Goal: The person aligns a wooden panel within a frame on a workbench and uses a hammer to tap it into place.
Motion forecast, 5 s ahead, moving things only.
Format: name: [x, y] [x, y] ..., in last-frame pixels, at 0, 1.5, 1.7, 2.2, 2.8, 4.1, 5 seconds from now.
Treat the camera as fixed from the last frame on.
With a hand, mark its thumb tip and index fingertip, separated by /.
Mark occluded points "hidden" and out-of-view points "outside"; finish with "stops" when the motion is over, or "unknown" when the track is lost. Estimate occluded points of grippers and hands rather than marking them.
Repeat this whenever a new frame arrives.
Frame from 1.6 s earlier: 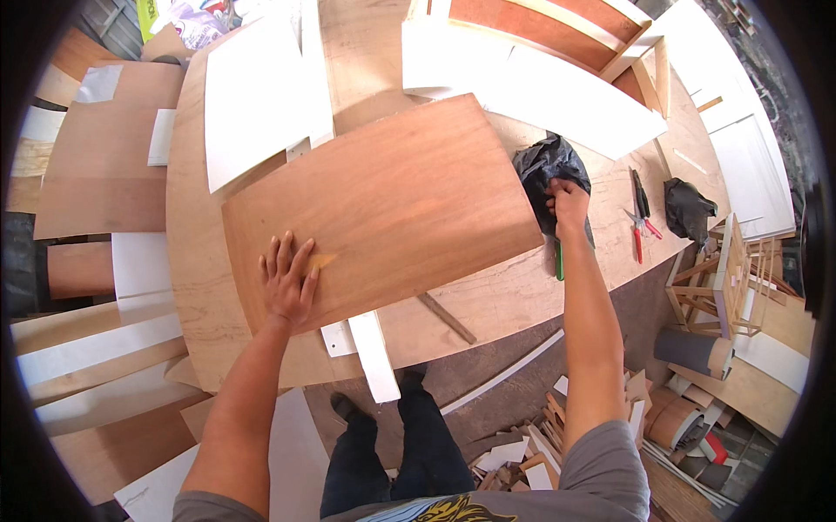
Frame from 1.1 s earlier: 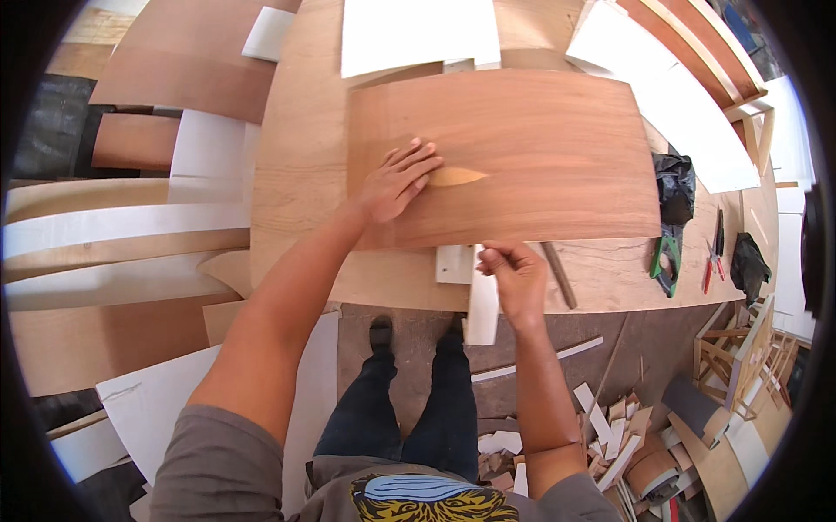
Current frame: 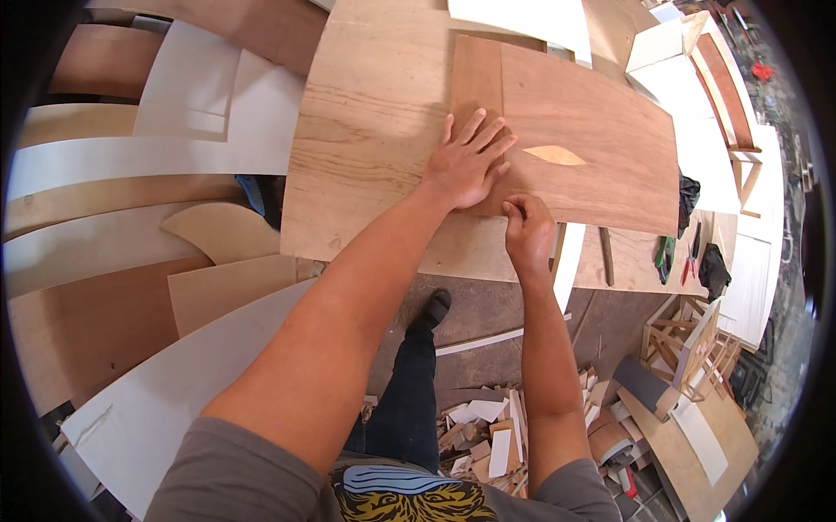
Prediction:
wooden-handled hammer: [607, 254] [607, 254] [607, 254] [607, 254] [607, 254] [599, 253] [513, 234]
right hand: [507, 205]/[511, 203] [499, 210]/[501, 211] [498, 206]/[504, 209] [497, 206]/[503, 209] [494, 210]/[497, 211] [595, 268]/[598, 270] [508, 258]/[517, 241]

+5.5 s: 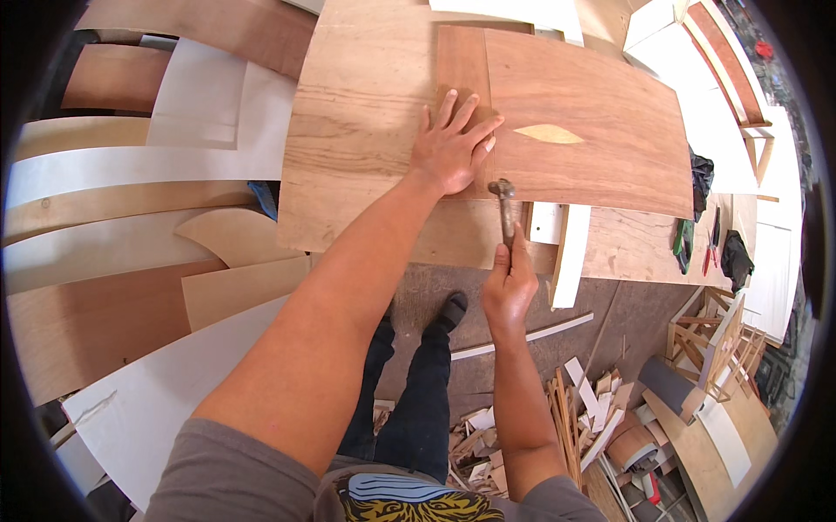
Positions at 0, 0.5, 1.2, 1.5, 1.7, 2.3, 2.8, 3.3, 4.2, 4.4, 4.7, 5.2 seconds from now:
wooden-handled hammer: [506, 218] [473, 244] [480, 225] [485, 228] [495, 233] [533, 223] [538, 200] [515, 167] [550, 174] stops
right hand: [501, 247]/[518, 222] [491, 270]/[496, 248] [485, 253]/[495, 227] [487, 255]/[499, 231] [494, 260]/[508, 239] [522, 247]/[535, 231] [510, 221]/[515, 221] [486, 185]/[484, 190] [528, 189]/[526, 192] stops

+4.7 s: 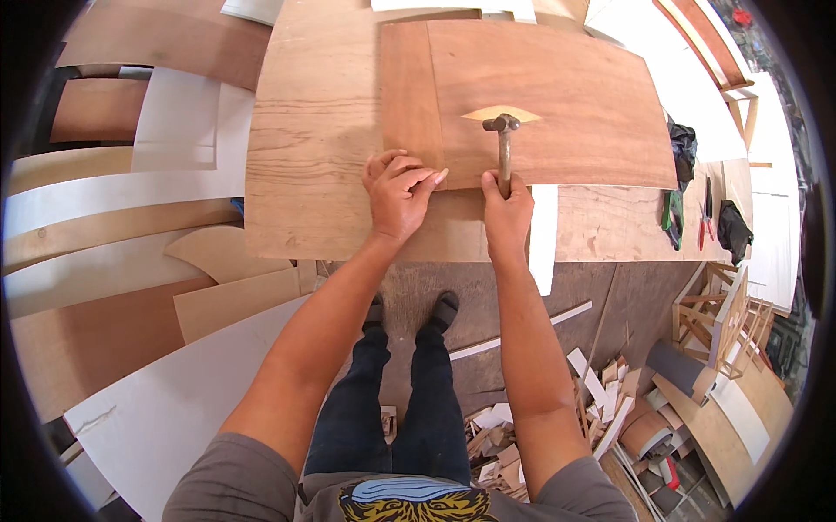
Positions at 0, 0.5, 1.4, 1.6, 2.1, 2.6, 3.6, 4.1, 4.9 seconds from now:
wooden-handled hammer: [504, 153] [503, 154] [502, 156] [501, 156] [495, 171] [490, 214] [479, 206] [484, 203] [476, 202]
left hand: [440, 177]/[434, 178] [440, 176]/[433, 174] [444, 180]/[436, 177] [444, 180]/[435, 179] [448, 182]/[440, 180] [448, 183]/[445, 179] [449, 187]/[443, 184] [450, 188]/[443, 178] [435, 206]/[432, 170]
right hand: [487, 175]/[488, 179] [486, 176]/[487, 179] [485, 177]/[488, 179] [484, 179]/[487, 179] [488, 194]/[499, 188] [488, 238]/[496, 226] [481, 234]/[492, 208] [485, 234]/[496, 208] [480, 232]/[491, 201]

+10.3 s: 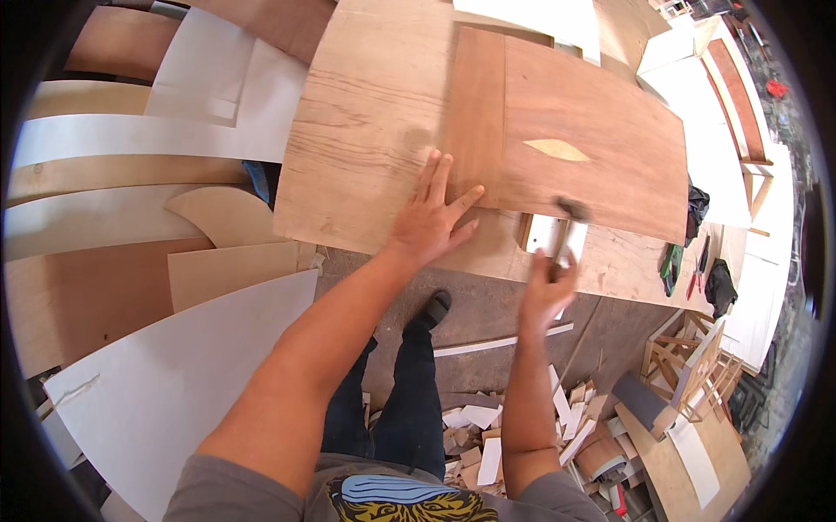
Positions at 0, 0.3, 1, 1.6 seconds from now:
reddish plywood panel with leaf-shaped patch: [576, 137] [582, 138] [602, 154] [604, 154]
wooden-handled hammer: [563, 236] [637, 243] [647, 248] [649, 245]
left hand: [474, 223]/[479, 188] [469, 220]/[476, 186] [461, 158]/[450, 143] [473, 163]/[472, 152]
right hand: [543, 253]/[551, 246] [631, 231]/[626, 226] [631, 231]/[639, 223] [630, 228]/[637, 221]

